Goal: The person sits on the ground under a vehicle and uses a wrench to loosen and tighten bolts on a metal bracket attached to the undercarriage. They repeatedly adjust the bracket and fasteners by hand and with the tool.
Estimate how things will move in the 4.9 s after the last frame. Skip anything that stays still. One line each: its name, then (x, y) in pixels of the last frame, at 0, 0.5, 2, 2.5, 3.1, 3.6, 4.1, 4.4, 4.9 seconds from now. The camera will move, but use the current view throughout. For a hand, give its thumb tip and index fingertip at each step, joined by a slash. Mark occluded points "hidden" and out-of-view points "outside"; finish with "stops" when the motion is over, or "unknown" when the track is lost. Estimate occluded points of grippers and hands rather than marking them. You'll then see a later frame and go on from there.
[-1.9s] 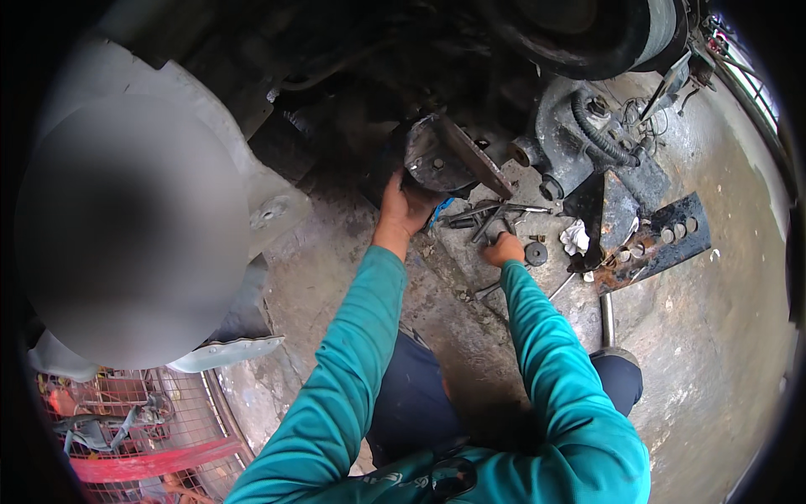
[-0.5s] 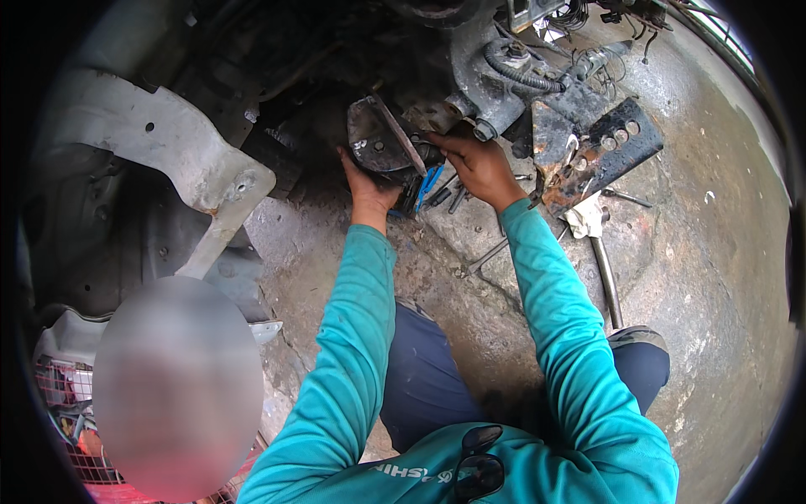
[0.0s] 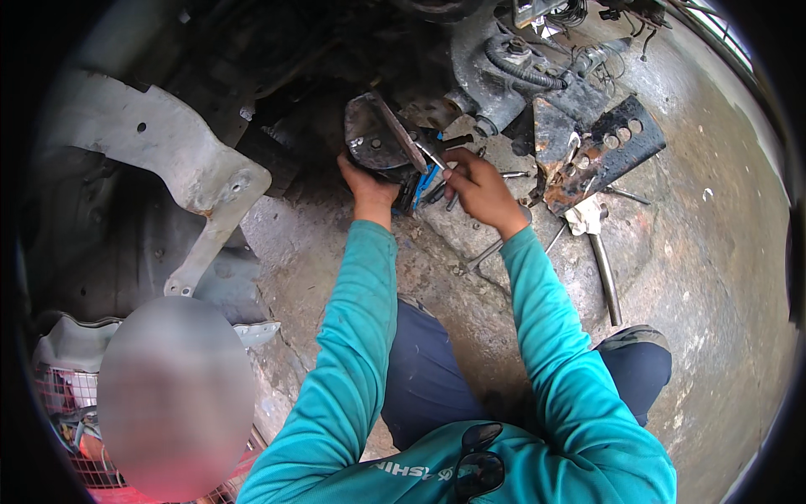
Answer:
silver combination wrench: (435, 160) (435, 152) (478, 187) (429, 156) (417, 179) (401, 180) (376, 173) (393, 168) (429, 177)
rusty angled metal mount bracket: (380, 134) (380, 134) (408, 132) (412, 128) (415, 125) (418, 123) (411, 123) (413, 124) (418, 124)
left hand: (346, 145)/(372, 121) (348, 144)/(373, 120) (359, 150)/(378, 134) (363, 150)/(378, 140) (366, 145)/(378, 138) (372, 145)/(379, 136) (389, 168)/(388, 158) (381, 153)/(386, 144) (373, 143)/(376, 135)
right hand: (447, 173)/(439, 160) (441, 167)/(431, 177) (480, 177)/(478, 194) (447, 161)/(445, 176) (425, 182)/(416, 198) (405, 184)/(389, 196) (370, 162)/(355, 177) (391, 167)/(372, 187) (429, 166)/(416, 195)

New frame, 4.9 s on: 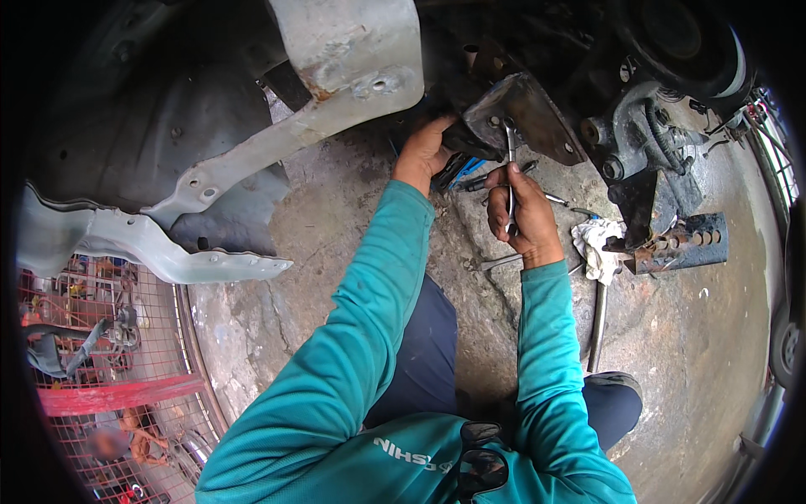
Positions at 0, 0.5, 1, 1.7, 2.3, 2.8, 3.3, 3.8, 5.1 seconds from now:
silver combination wrench: (511, 174) (509, 169) (499, 167) (477, 144) (483, 168) (443, 135) (398, 128) (438, 151) hidden
left hand: (455, 112)/(459, 105) (457, 106)/(466, 107) (460, 114)/(469, 113) (479, 142)/(471, 147) (446, 97)/(461, 103) (439, 119)/(456, 111) (450, 115)/(457, 106) (451, 124)/(453, 112) (440, 102)/(454, 100)
right hand: (516, 163)/(490, 185) (509, 163)/(489, 187) (503, 166)/(488, 180) (478, 130)/(442, 140) (469, 164)/(458, 185) (460, 112)/(438, 108) (424, 93)/(402, 89) (424, 142)/(430, 128) (425, 106)/(427, 97)

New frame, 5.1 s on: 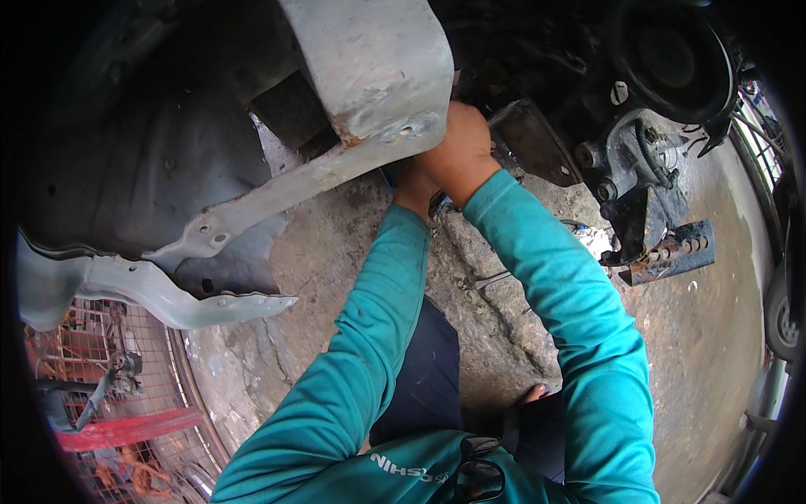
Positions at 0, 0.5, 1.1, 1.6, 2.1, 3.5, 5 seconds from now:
right hand: (420, 132)/(421, 124) (388, 123)/(391, 113) (447, 160)/(453, 144) (399, 116)/(400, 111) (443, 152)/(441, 134) (454, 166)/(454, 145) (453, 167)/(449, 135)

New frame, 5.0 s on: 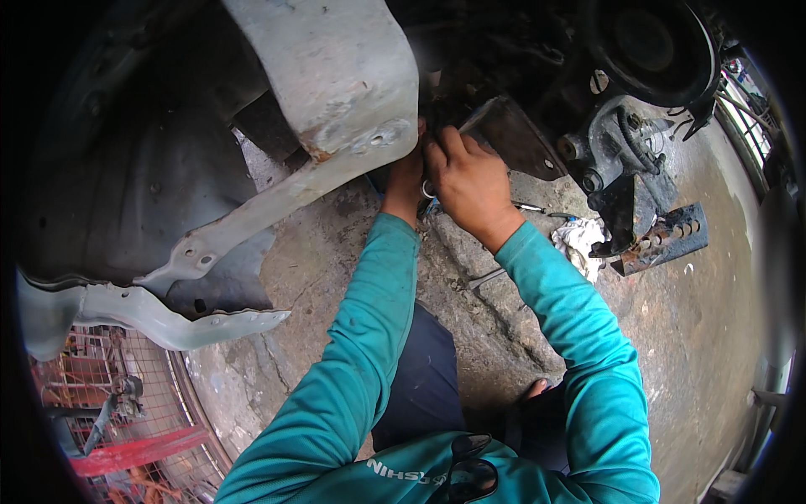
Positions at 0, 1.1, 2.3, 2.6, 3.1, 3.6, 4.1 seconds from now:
silver combination wrench: (428, 189) hidden hidden hidden (413, 185) (398, 173) (383, 161)
right hand: (438, 171)/(432, 139) (402, 148)/(401, 130) (373, 139)/(371, 137) (399, 163)/(395, 151) (430, 183)/(422, 166) (391, 142)/(392, 144) (404, 153)/(403, 139)

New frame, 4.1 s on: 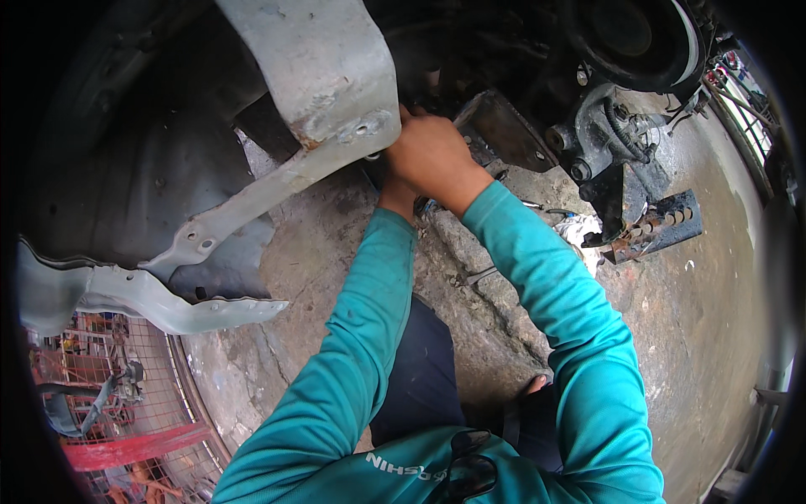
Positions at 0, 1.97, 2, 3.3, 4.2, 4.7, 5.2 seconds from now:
silver combination wrench: (374, 156) hidden hidden hidden hidden hidden (529, 280)
right hand: (394, 148)/(393, 134) (352, 132)/(352, 132) (353, 127)/(353, 127) (383, 183)/(376, 166) (424, 256)/(439, 251) (519, 235)/(523, 227) (525, 229)/(528, 226)

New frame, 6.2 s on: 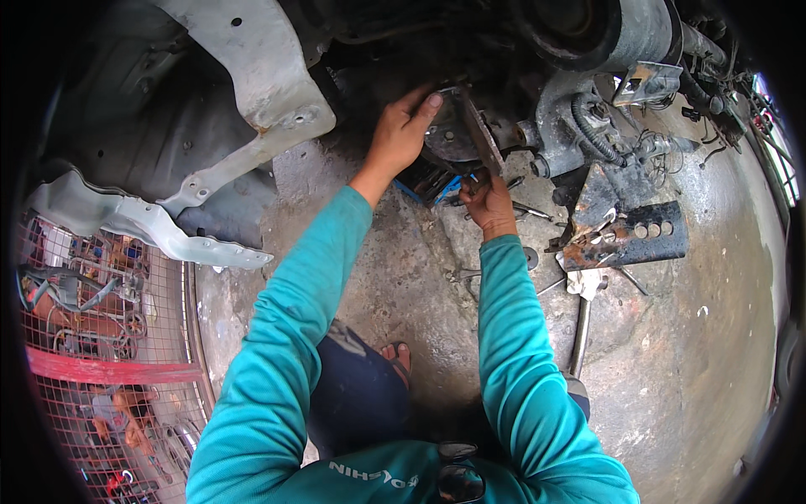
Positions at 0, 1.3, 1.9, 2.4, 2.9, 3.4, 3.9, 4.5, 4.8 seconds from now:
rusty angled metal mount bracket: (461, 129) (457, 120) (460, 116) (459, 115) (465, 103) (458, 100) (451, 100) (469, 98) (478, 94)
small bolt with washer: (474, 185) hidden (448, 207) (445, 164) (483, 142) (466, 137) (489, 135) (491, 137) (499, 135)
left hand: (441, 95)/(433, 87) (430, 96)/(420, 88) (455, 211)/(448, 198) (456, 174)/(450, 159) (503, 149)/(487, 131) (498, 135)/(486, 130) (483, 139)/(477, 129) (495, 152)/(484, 124) (499, 146)/(489, 129)
right hand: (494, 160)/(480, 161) (475, 174)/(455, 183) (467, 189)/(454, 183) (497, 147)/(466, 134) (493, 151)/(482, 137) (488, 153)/(479, 141) (484, 155)/(479, 143) (489, 153)/(482, 138) (495, 151)/(478, 139)

